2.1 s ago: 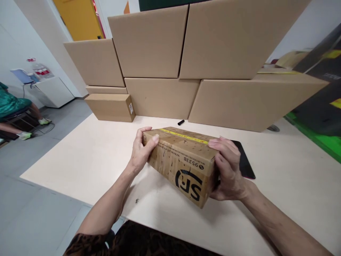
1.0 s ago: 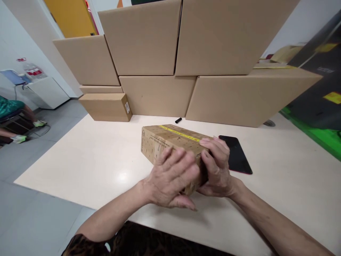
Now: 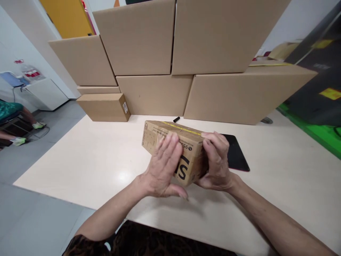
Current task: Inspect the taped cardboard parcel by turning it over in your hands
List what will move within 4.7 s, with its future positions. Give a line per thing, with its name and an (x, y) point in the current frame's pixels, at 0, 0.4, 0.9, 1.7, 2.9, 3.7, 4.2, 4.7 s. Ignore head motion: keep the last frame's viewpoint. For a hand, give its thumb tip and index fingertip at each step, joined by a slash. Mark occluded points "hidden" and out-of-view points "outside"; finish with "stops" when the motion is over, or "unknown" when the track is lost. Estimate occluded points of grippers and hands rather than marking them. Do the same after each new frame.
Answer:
SF cardboard parcel with yellow tape: (175, 148) (178, 149) (184, 143) (193, 128) (184, 163) (200, 138) (190, 162) (184, 167)
left hand: (186, 203)/(178, 147) (171, 179)/(167, 138) (136, 144)/(134, 120) (156, 155)/(160, 127) (150, 162)/(144, 120) (182, 222)/(185, 164) (171, 192)/(178, 152) (154, 139)/(148, 122)
right hand: (187, 170)/(203, 142) (183, 174)/(214, 135) unknown

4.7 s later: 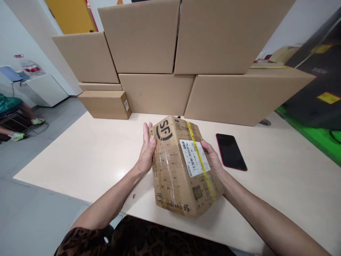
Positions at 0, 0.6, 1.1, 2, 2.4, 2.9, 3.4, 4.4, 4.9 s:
SF cardboard parcel with yellow tape: (184, 165) (200, 133) (188, 130) (188, 130) (179, 128) (183, 124) (180, 128) (195, 138) (195, 140)
left hand: (155, 136)/(149, 120) (161, 138)/(167, 135) (157, 137)/(156, 132) unknown
right hand: (199, 142)/(188, 142) (222, 128)/(213, 127) (191, 148)/(196, 129) (196, 143)/(197, 130) (208, 131)/(205, 127) (205, 146)/(206, 114) (207, 141)/(214, 110) (234, 120)/(221, 126) (234, 135)/(232, 117)

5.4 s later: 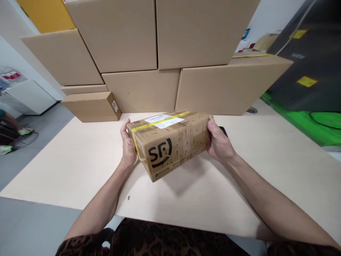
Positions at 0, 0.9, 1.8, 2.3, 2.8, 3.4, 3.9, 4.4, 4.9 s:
SF cardboard parcel with yellow tape: (170, 142) (179, 132) (176, 123) (176, 141) (194, 130) (161, 136) (183, 143) (194, 129) (173, 129)
right hand: (208, 118)/(195, 113) (209, 130)/(207, 116) (209, 115)/(200, 114) (208, 160)/(201, 107) (225, 124)/(225, 103) (188, 152)/(182, 120) (196, 142)/(205, 107) (214, 123)/(212, 101) (205, 130)/(201, 107)

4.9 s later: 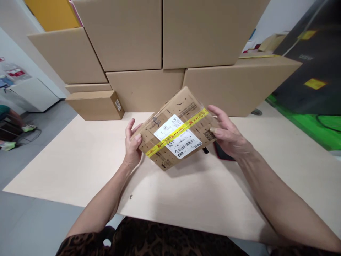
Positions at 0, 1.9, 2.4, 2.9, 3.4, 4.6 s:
SF cardboard parcel with yellow tape: (177, 129) (176, 135) (173, 124) (173, 123) (175, 126) (183, 124)
left hand: (139, 136)/(134, 120) (132, 129)/(150, 125) (139, 133)/(140, 119) (145, 137)/(140, 122) (148, 141)/(142, 122) (150, 138)/(148, 119)
right hand: (209, 131)/(206, 107) (190, 147)/(197, 117) (196, 131)/(205, 109) (202, 124)/(189, 116) (198, 135)/(191, 120) (207, 119)/(201, 120)

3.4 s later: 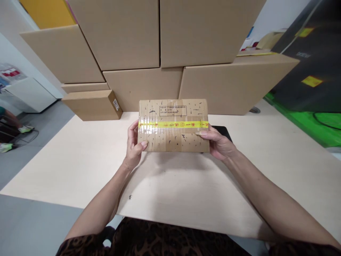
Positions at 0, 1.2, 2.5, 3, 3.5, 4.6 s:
SF cardboard parcel with yellow tape: (174, 126) (181, 124) (178, 130) (180, 134) stops
left hand: (147, 141)/(140, 122) (148, 137)/(146, 119) (153, 138)/(155, 125) (156, 141)/(157, 126) (155, 141)/(155, 125) (153, 140)/(154, 126)
right hand: (196, 134)/(189, 119) (206, 118)/(200, 119) (201, 119)/(195, 120) (192, 131)/(194, 123) (199, 118)/(191, 122) (198, 119)/(191, 121)

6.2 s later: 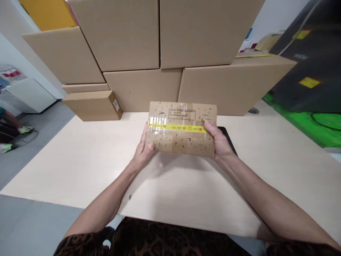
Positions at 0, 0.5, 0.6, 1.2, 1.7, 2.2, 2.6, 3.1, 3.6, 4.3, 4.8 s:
SF cardboard parcel with yellow tape: (182, 129) (177, 129) (176, 130) (175, 132) (175, 131) (179, 136) (174, 140) (179, 131) (182, 139) (178, 142) (175, 139)
left hand: (152, 142)/(152, 123) (145, 138)/(146, 123) (142, 136)/(147, 124) (139, 130)/(150, 127) (142, 131)/(151, 129) (144, 130)/(153, 134) (136, 128)/(149, 132) (135, 137)/(146, 130) (150, 143)/(150, 125) (146, 135)/(150, 125) (143, 132)/(149, 125)
right hand: (201, 120)/(196, 117) (206, 117)/(188, 115) (209, 117)/(188, 114) (212, 121)/(202, 108) (212, 122)/(203, 108) (217, 131)/(209, 107) (189, 182)/(209, 137) (186, 157)/(220, 113) (207, 132)/(211, 107) (201, 136)/(211, 108) (197, 136)/(202, 110)

